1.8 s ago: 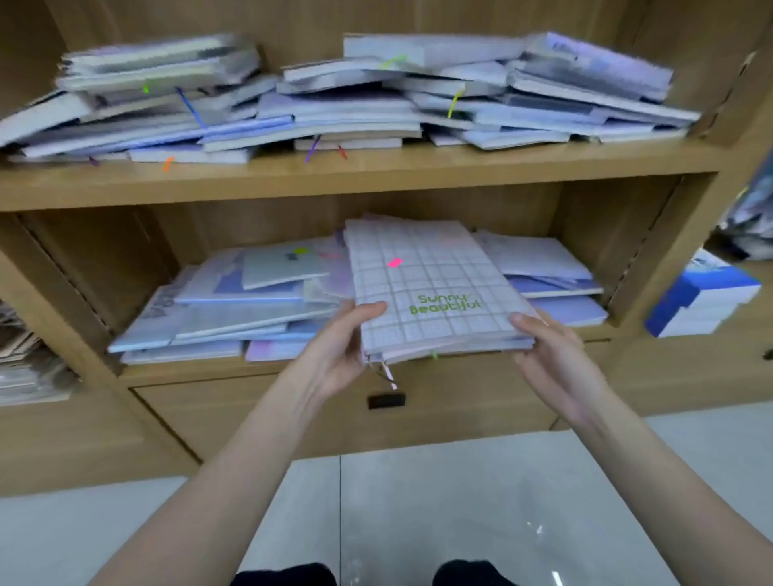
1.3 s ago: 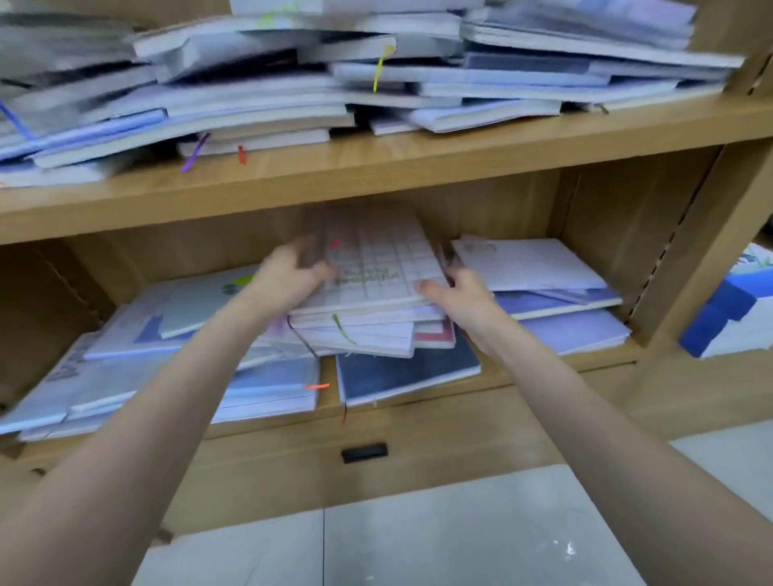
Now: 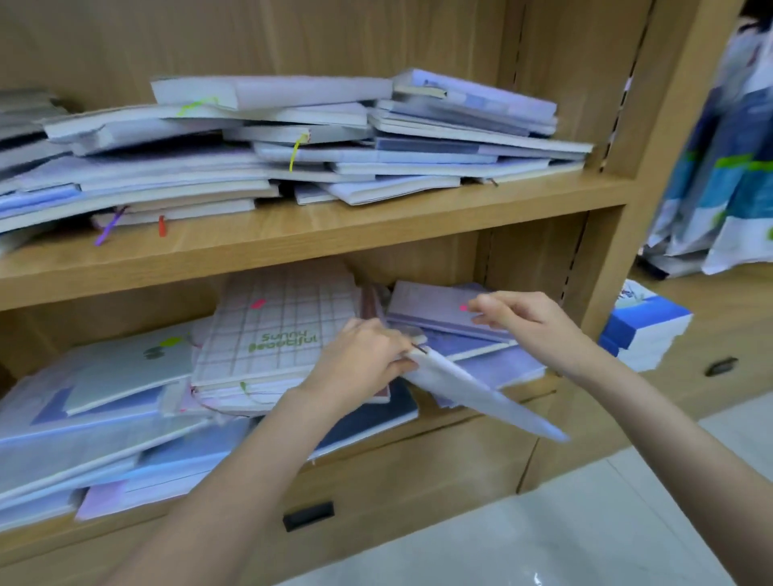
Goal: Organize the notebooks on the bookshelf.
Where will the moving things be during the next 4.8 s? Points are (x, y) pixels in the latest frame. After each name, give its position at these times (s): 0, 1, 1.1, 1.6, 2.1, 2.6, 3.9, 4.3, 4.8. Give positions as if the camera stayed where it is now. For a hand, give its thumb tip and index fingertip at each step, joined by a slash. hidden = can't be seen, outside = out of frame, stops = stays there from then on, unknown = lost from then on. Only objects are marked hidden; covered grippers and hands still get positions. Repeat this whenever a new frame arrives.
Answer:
pair of small lavender landscape-cover notebooks: (471, 387) (551, 389) (515, 386) (246, 243) outside outside stops
small thick white notebook with green tab: (272, 91) (272, 91) (272, 91) (272, 91) (272, 91) (272, 91) (256, 42) (241, 75) (213, 96)
dark gray and white notebook with script: (157, 164) (157, 164) (157, 164) (157, 164) (157, 164) (157, 164) (116, 114) (28, 96) (18, 53)
left hand: (421, 348)/(423, 341) (393, 358)/(394, 362) (351, 368)/(359, 377) outside outside outside outside outside (7, 158)/(75, 144)
right hand: (468, 302)/(459, 314) (558, 247)/(529, 246) (598, 184)/(580, 183) (224, 153)/outside outside (156, 148)/(153, 90) (306, 18)/outside (269, 54)/(269, 26) (174, 88)/(216, 101)

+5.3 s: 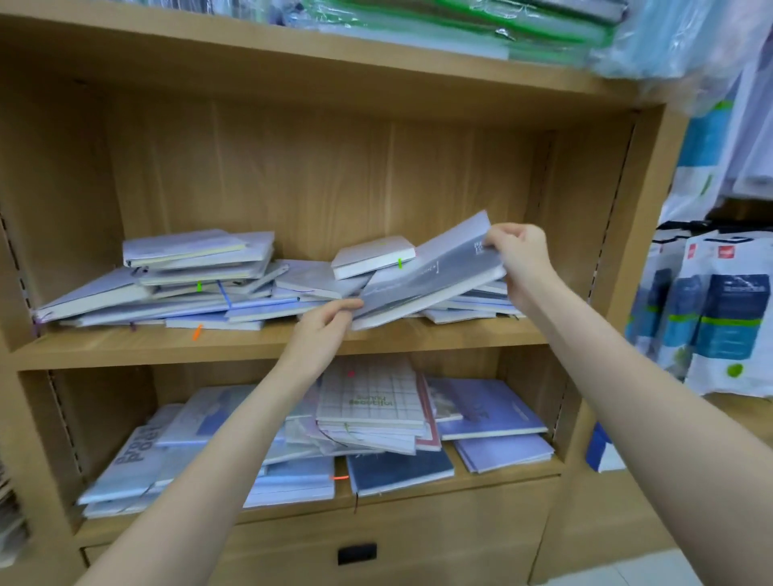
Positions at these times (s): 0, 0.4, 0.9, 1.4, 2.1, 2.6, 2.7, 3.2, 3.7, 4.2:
dark gray and white notebook with script: (429, 273) (499, 262) (541, 471) (380, 384) (374, 386) stops
large purple-blue notebook: (486, 407) (486, 407) (486, 407) (486, 407) (490, 400) (500, 413) (500, 412) (400, 388) (381, 390) (378, 383)
left hand: (345, 311)/(368, 301) (418, 330)/(410, 313) (463, 496)/(471, 460) (398, 408)/(395, 392) (405, 439)/(412, 404) (413, 432)/(418, 403) (413, 434)/(421, 402) (344, 457)/(336, 410) (344, 439)/(332, 397) (333, 435)/(332, 396)
right hand: (486, 241)/(478, 238) (537, 227)/(535, 196) (591, 440)/(575, 414) (447, 425)/(443, 413) (459, 419)/(464, 419) (517, 385)/(519, 388) (527, 398)/(524, 398) (416, 427)/(410, 413) (398, 428)/(394, 400) (382, 424)/(375, 394)

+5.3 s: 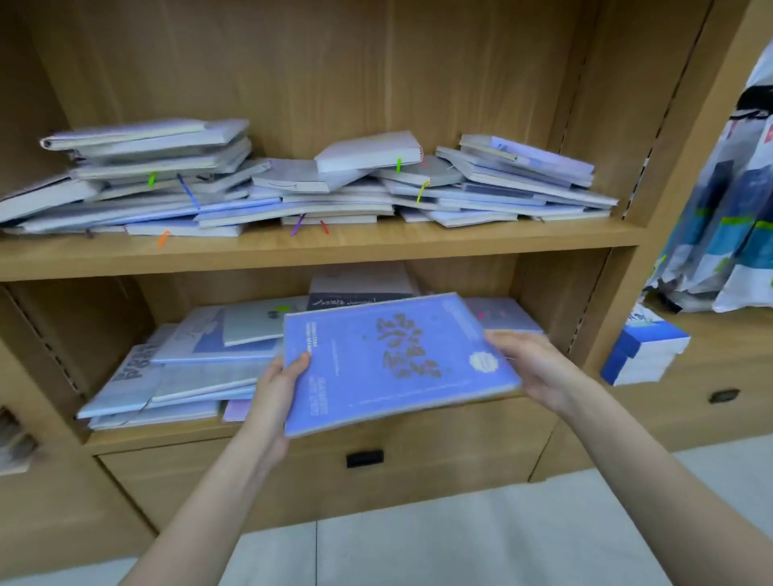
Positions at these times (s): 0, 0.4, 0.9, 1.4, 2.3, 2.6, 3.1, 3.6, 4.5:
large purple-blue notebook: (396, 360) (366, 305) (373, 294) stops
pair of blue Silent World notebooks: (501, 314) (501, 314) (501, 314) (495, 315) (520, 317) (479, 341) (411, 356) (374, 313) (295, 155)
left hand: (310, 354)/(318, 351) (333, 343)/(347, 342) (402, 351)/(389, 323) (430, 354)/(396, 317) (431, 355)/(402, 308) (461, 352)/(446, 321) (370, 325)/(376, 317) (261, 254)/(292, 257) (318, 322)/(329, 294)
right hand: (482, 336)/(466, 339) (404, 341)/(423, 320) (491, 346)/(499, 344) (498, 320)/(520, 337) (518, 331)/(536, 321) (502, 381)/(510, 361) (427, 353)/(434, 314) (396, 286)/(402, 259) (468, 253)/(468, 238)

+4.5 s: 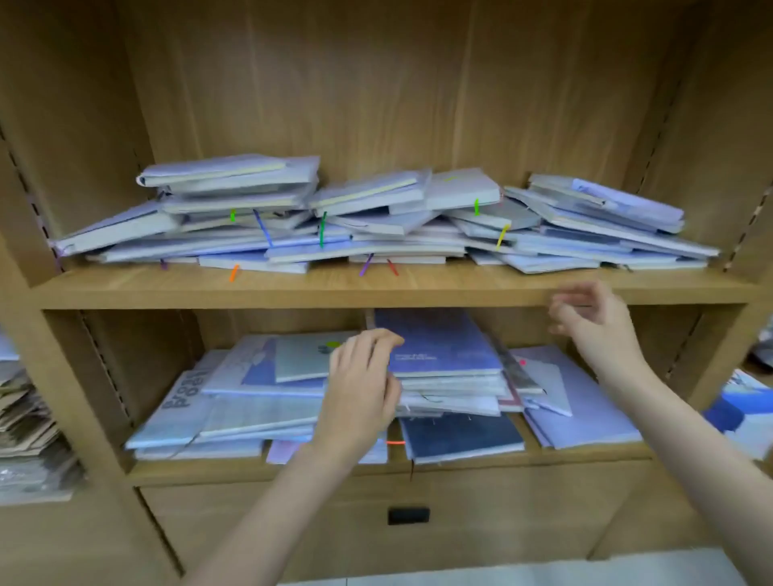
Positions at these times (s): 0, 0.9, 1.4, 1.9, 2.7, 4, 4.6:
white notebook with photo collage cover: (519, 375) (513, 370) (513, 369) (538, 372) (645, 383) (579, 379) (380, 400)
left hand: (387, 372)/(398, 341) (436, 408)/(464, 365) (422, 400)/(459, 358) (423, 390)/(454, 342) (415, 409)/(451, 363) (488, 399)/(460, 372) (321, 398)/(332, 391)
right hand: (553, 304)/(555, 288) (529, 386)/(540, 396) (518, 376)/(526, 391) (593, 360)/(589, 361) (706, 375)/(704, 369) (664, 412)/(661, 401) (425, 431)/(428, 404)

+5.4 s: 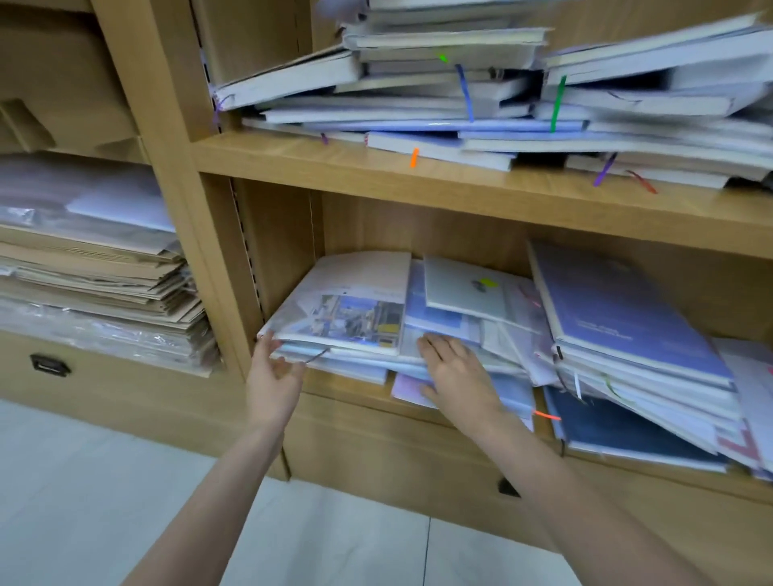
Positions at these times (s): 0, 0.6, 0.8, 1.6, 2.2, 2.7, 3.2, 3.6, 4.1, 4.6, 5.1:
white notebook with photo collage cover: (350, 300) (343, 284) (335, 280) (322, 302) (322, 302) (322, 302) (322, 302) (322, 302) (322, 302) hidden hidden
white and light blue notebook with gray lettering: (308, 352) (327, 324) (345, 322) (297, 358) (302, 363) (304, 446) (366, 412) (322, 295) stops
gray-green plaid notebook: (405, 359) (388, 331) (387, 319) (379, 372) (379, 372) (379, 372) (379, 372) (379, 372) (406, 354) (369, 355) (365, 401)
left hand: (300, 358)/(274, 327) (288, 329)/(282, 291) (295, 320)/(286, 279) (339, 364)/(343, 364) (328, 370)/(324, 364) (259, 417)/(264, 411) (271, 339)/(298, 344) (297, 383)/(295, 372) (370, 336)/(350, 334) (294, 286)/(279, 280) (231, 276)/(243, 290)
right hand: (431, 419)/(428, 366) (415, 348)/(423, 331) (419, 334)/(429, 327) (365, 346)/(355, 311) (398, 398)/(407, 350) (407, 391)/(403, 378) (437, 378)/(422, 359) (405, 321)/(407, 317) (475, 392)/(468, 372) (438, 334)/(437, 364) (469, 392)/(455, 391)

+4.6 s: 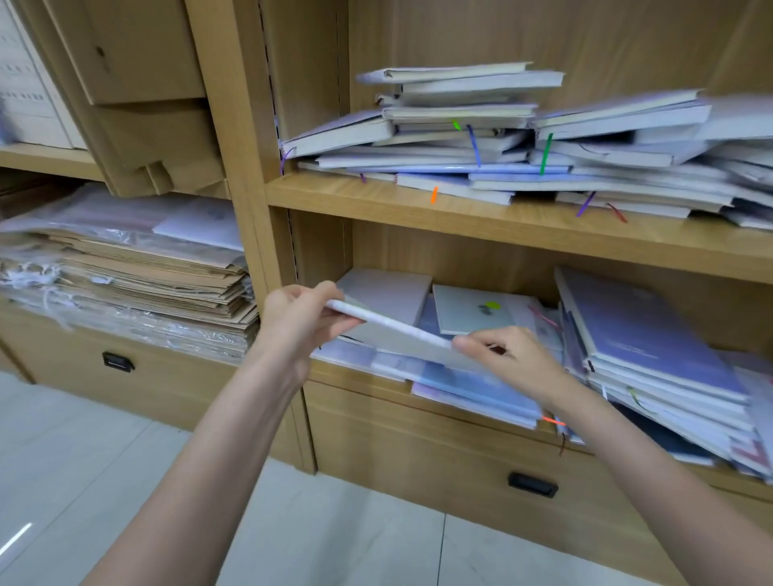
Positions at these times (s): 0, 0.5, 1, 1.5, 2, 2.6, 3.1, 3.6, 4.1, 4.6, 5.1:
white and light blue notebook with gray lettering: (380, 296) (380, 296) (380, 296) (380, 296) hidden hidden hidden hidden hidden (385, 291) (385, 274)
gray-green plaid notebook: (405, 335) (400, 371) (383, 305) (378, 305) (352, 302) (352, 302) (352, 302) (352, 302) (352, 302) (381, 281) (386, 261)
small pale green notebook with dark emblem: (473, 311) (473, 311) (473, 311) (470, 316) (478, 313) (572, 284) (621, 41) (611, 88) (646, 76) hidden hidden
lilac notebook with blue picture panel: (448, 334) (448, 334) (448, 334) (448, 334) (448, 334) (448, 334) (448, 334) (448, 334) (448, 334) (419, 318) (419, 318)
left hand: (344, 293)/(333, 288) (292, 285)/(300, 296) (341, 338)/(341, 330) (370, 376)/(373, 342) (379, 347)/(367, 320) (508, 229)/(510, 200) (480, 206)/(491, 150) (485, 272)/(493, 235) (381, 385)/(382, 340) (364, 312)/(354, 300) (366, 285)/(357, 273)
right hand: (451, 332)/(451, 357) (477, 380)/(466, 381) (445, 330)/(448, 311) (454, 360)/(461, 315) (496, 332)/(481, 310) (616, 257)/(596, 222) (738, 16)/(697, 2) (727, 74)/(717, 63) (461, 384)/(466, 366) (473, 352)/(464, 336) (477, 342)/(466, 332)

